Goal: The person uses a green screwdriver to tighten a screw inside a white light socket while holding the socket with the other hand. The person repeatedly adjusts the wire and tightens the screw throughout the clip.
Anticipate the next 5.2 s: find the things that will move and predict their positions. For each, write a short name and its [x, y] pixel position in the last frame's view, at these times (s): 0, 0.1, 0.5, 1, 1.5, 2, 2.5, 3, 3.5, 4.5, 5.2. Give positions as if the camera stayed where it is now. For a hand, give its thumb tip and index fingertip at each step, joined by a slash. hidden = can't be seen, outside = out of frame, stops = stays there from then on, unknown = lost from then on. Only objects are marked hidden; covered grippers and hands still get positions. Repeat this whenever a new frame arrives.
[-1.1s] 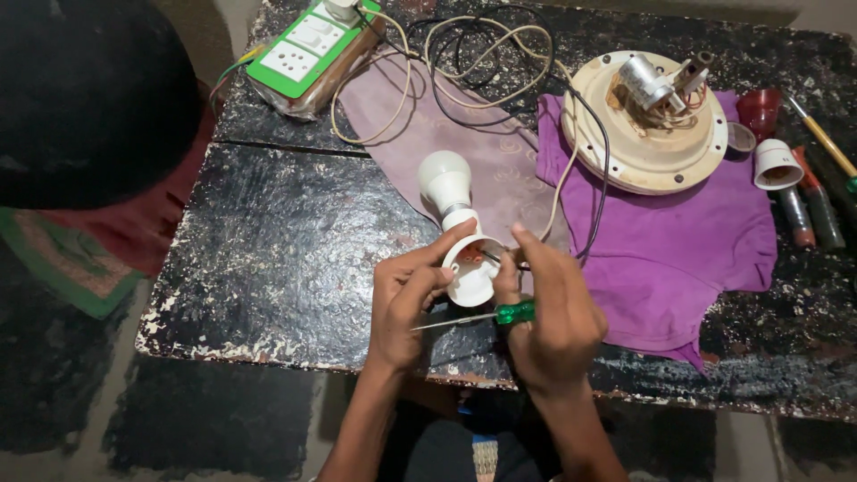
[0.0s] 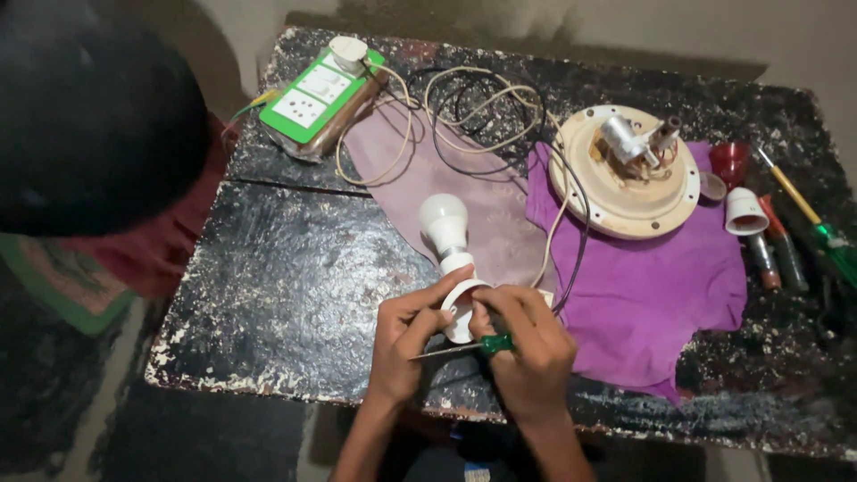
white light socket with bulb: [457, 268] [455, 259] [458, 232] [469, 214] [463, 234] [471, 240] [476, 238] [482, 228] [489, 230] [491, 222] [492, 224]
small green screwdriver: [485, 345] [481, 341] [499, 297] [496, 285] [590, 298] [526, 312] [515, 305] [510, 311] [512, 302] [515, 299] [523, 302]
black wire: [568, 163] [576, 158] [566, 150] [600, 118] [588, 136] [593, 134] [599, 135] [585, 132] [593, 121] [606, 131] [614, 136]
beige wire: [557, 145] [564, 135] [531, 115] [557, 39] [550, 119] [545, 124] [552, 117] [551, 91] [553, 86] [562, 101] [571, 103]
left hand: [443, 319]/[467, 274] [443, 316]/[465, 268] [458, 282]/[479, 240] [457, 270]/[487, 233] [440, 266]/[478, 227] [449, 269]/[492, 233] [446, 271]/[491, 235] [446, 263]/[492, 229] [470, 275]/[503, 228] [472, 270]/[502, 230] [484, 276]/[504, 233]
right hand: [477, 308]/[483, 293] [481, 309]/[482, 288] [506, 289]/[493, 245] [502, 269]/[489, 241] [547, 276]/[552, 259] [501, 280]/[513, 257] [503, 276]/[515, 253] [519, 280]/[516, 250] [520, 268]/[531, 245] [521, 264]/[532, 250] [528, 269]/[539, 257]

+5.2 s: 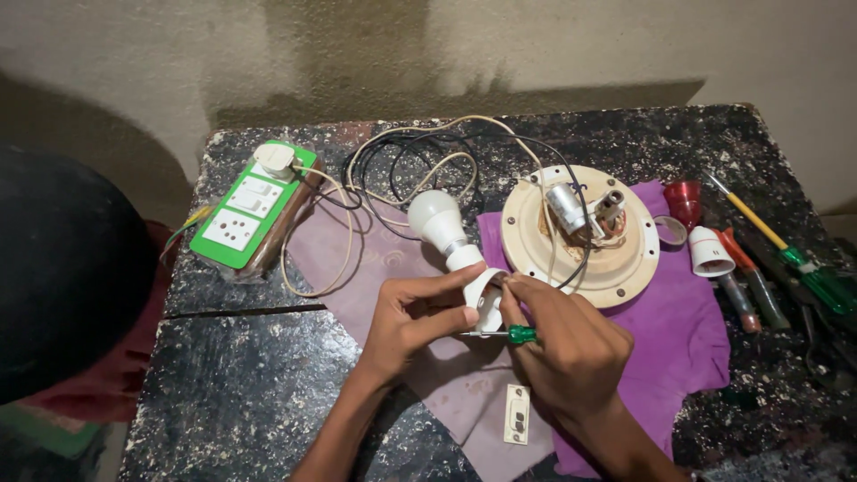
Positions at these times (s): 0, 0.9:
right hand: [508, 297]/[515, 282] [524, 316]/[511, 276]

